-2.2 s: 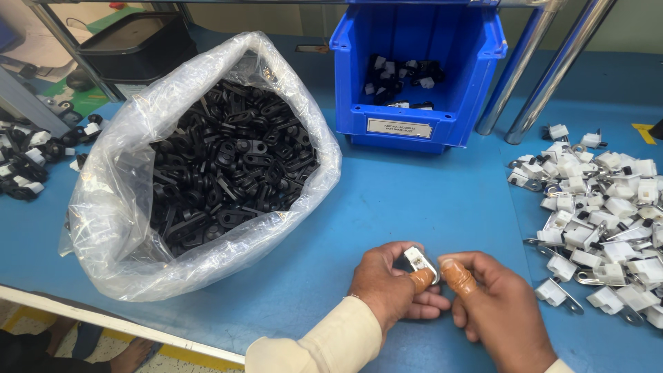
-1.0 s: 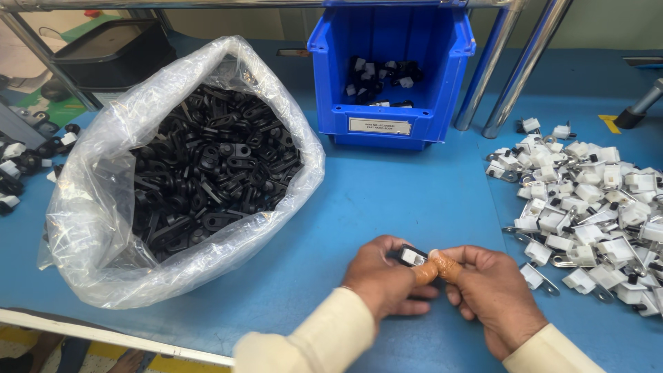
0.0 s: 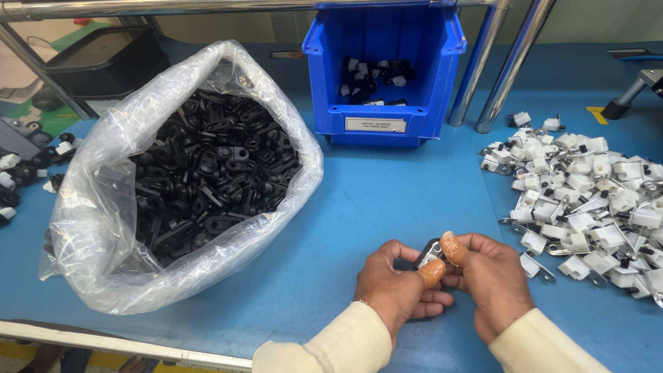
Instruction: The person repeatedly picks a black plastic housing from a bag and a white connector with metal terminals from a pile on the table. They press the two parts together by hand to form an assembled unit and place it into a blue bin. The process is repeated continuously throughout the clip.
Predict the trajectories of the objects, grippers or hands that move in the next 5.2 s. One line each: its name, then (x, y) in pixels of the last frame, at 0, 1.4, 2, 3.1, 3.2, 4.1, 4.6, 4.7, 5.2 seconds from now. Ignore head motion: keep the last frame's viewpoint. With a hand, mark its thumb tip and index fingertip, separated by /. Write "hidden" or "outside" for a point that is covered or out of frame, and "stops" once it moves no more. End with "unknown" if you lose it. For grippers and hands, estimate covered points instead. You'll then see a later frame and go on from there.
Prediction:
black plastic housing: hidden hidden hidden (296, 153) (316, 171) (405, 262) (402, 269) (404, 271) (401, 275)
white connector with metal terminal: hidden hidden hidden (437, 225) (437, 225) (432, 223) (442, 225) (446, 226) (454, 232)
left hand: (439, 261)/(424, 261) (425, 266)/(419, 251) (279, 187)/(275, 179) (292, 168)/(288, 162) (314, 182)/(310, 175) (406, 256)/(396, 254) (394, 251)/(383, 255) (395, 251)/(384, 260) (392, 258)/(376, 263)
right hand: (446, 238)/(441, 250) (443, 241)/(432, 234) (434, 135)/(430, 133) (477, 236)/(474, 226) (480, 231)/(474, 221) (429, 231)/(433, 210) (438, 231)/(439, 211) (436, 235)/(440, 211) (446, 241)/(454, 221)

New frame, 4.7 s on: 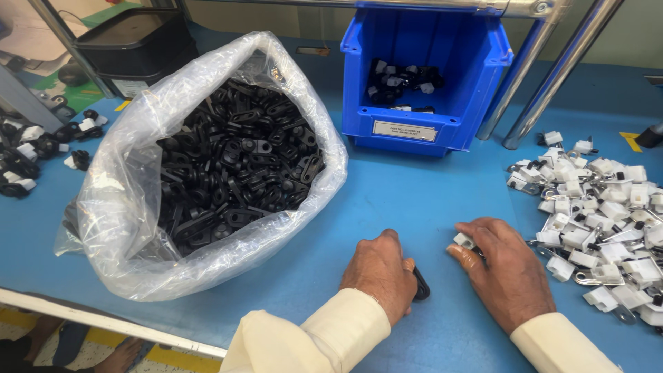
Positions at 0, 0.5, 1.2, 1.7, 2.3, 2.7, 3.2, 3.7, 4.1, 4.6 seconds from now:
black plastic housing: (420, 284) (415, 286) (458, 280) (458, 294) hidden hidden hidden (452, 288) (449, 291) (440, 279)
white connector with metal terminal: (464, 241) (471, 248) (473, 269) (465, 270) (457, 278) (455, 285) (455, 276) (452, 270) (451, 269) (444, 271)
left hand: (413, 262)/(400, 270) (407, 269)/(390, 272) (450, 264)/(437, 268) (440, 278)/(429, 280) (435, 272)/(434, 292) (433, 269)/(434, 288) (446, 283)/(430, 272) (443, 284)/(431, 287) (442, 269)/(437, 280) (446, 282)/(437, 271)
right hand: (453, 249)/(460, 225) (464, 256)/(473, 237) (470, 276)/(475, 257) (463, 276)/(471, 258) (455, 288)/(463, 268) (450, 291)/(464, 273) (454, 289)/(456, 263) (456, 271)/(449, 261) (453, 269)/(449, 260) (447, 261)/(448, 271)

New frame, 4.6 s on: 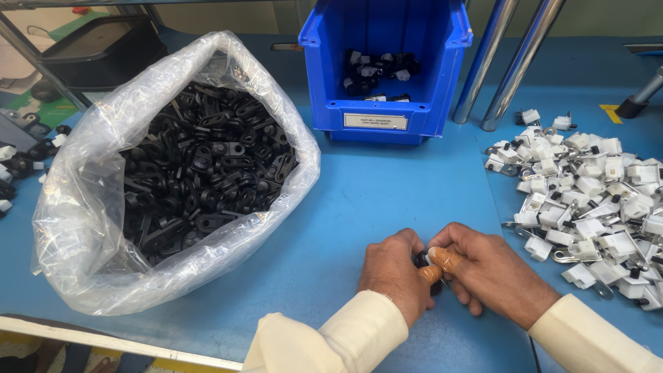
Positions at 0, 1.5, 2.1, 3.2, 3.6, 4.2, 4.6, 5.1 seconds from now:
black plastic housing: (426, 267) (422, 264) (420, 255) (430, 256) (418, 250) (418, 235) (430, 253) (433, 234)
white connector with metal terminal: (431, 259) hidden (426, 252) (428, 251) (420, 245) (412, 237) (435, 244) (435, 237)
left hand: (431, 270)/(422, 259) (427, 280)/(416, 287) (432, 268)/(424, 240) (433, 266)/(422, 241) (428, 260)/(414, 238) (427, 242)/(404, 230) (430, 249)/(424, 241) (427, 235)/(430, 243)
right hand: (432, 249)/(434, 258) (426, 254)/(432, 254) (443, 246)/(440, 267) (449, 250)/(443, 267) (442, 249)/(434, 264) (450, 233)/(436, 245) (442, 240)/(438, 248) (464, 223)/(450, 239)

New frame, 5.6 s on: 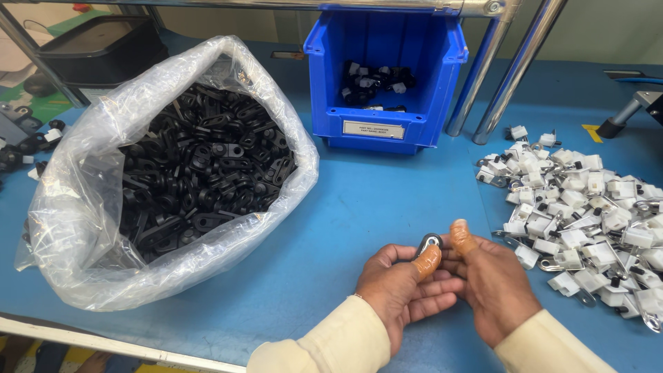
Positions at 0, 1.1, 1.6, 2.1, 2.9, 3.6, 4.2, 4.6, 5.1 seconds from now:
black plastic housing: (429, 246) (427, 250) (406, 269) hidden hidden hidden hidden hidden hidden
white connector with metal terminal: (431, 246) (432, 249) (414, 266) hidden hidden hidden hidden hidden hidden
white connector with metal terminal: hidden hidden hidden hidden (456, 233) (464, 249) (465, 265) (439, 244) (418, 254)
left hand: (432, 249)/(428, 256) (432, 253)/(421, 253) (417, 281)/(403, 268) (265, 185)/(264, 186) (290, 198)/(289, 196) (252, 174)/(247, 166) (272, 165)/(260, 143) (387, 248)/(379, 243) (405, 264)/(385, 275)
right hand: (457, 229)/(443, 247) (450, 247)/(439, 242) (423, 253)/(420, 261) (416, 194)/(415, 196) (476, 247)/(474, 238) (464, 254)/(469, 235) (465, 284)/(473, 256) (437, 257)/(443, 237) (416, 265)/(421, 242)

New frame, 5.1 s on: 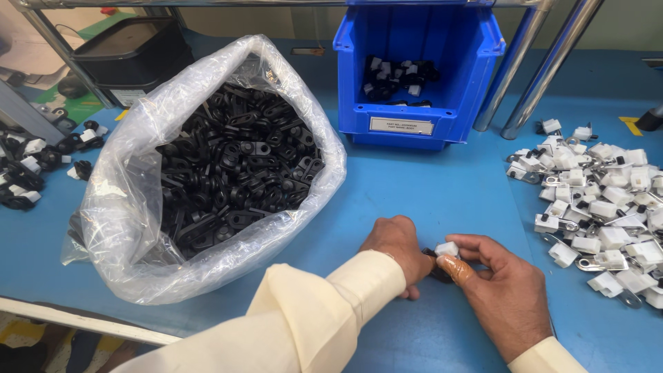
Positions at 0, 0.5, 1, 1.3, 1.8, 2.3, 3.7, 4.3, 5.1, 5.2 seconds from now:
black plastic housing: (437, 266) (430, 261) (423, 256) (419, 253) (418, 248) (423, 265) (424, 258) (414, 248) stops
white connector with metal terminal: (446, 251) (434, 255) (433, 255) (427, 247) (425, 241) (419, 242) (426, 245) (419, 246) (422, 252) (420, 252)
left hand: (434, 261)/(413, 272) (418, 257)/(414, 265) (418, 257)/(408, 250) (414, 265)/(407, 264) (415, 258)/(412, 263) (416, 249)/(408, 259) (427, 256)/(421, 266) (425, 262)/(413, 263) (431, 270)/(420, 238) (428, 271)/(418, 241)
right hand: (445, 262)/(449, 239) (428, 264)/(437, 248) (431, 262)/(430, 245) (425, 260)/(427, 233) (432, 241)/(422, 231) (425, 244)/(419, 228) (431, 239)/(425, 244) (421, 241)/(426, 244) (440, 247)/(436, 257) (442, 243)/(431, 257)

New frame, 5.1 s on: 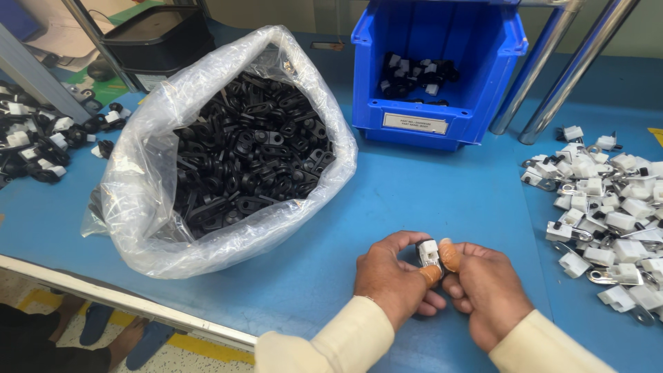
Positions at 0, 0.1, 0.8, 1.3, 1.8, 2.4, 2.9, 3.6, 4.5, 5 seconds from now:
black plastic housing: (424, 255) (423, 252) (424, 247) (423, 246) (430, 260) (440, 245) (441, 244) (444, 243) (447, 245) (436, 239)
white connector with metal terminal: (429, 253) (427, 252) (425, 246) (417, 244) (437, 264) (443, 244) (443, 247) (444, 244) (449, 247) (437, 239)
left hand: (437, 270)/(428, 238) (434, 272)/(426, 241) (438, 257)/(424, 242) (430, 252)/(411, 238) (429, 263)/(429, 255) (443, 255)/(434, 256) (440, 256)/(436, 252) (442, 248)/(443, 253) (446, 251)/(446, 257) (436, 239)/(438, 250)
right hand: (448, 249)/(443, 259) (450, 245)/(438, 259) (455, 243)/(444, 257) (455, 246)/(440, 260) (448, 250)/(449, 257) (454, 243)/(450, 250) (460, 233)/(452, 246) (469, 224)/(454, 241) (461, 245)/(454, 255) (458, 258)/(444, 259)

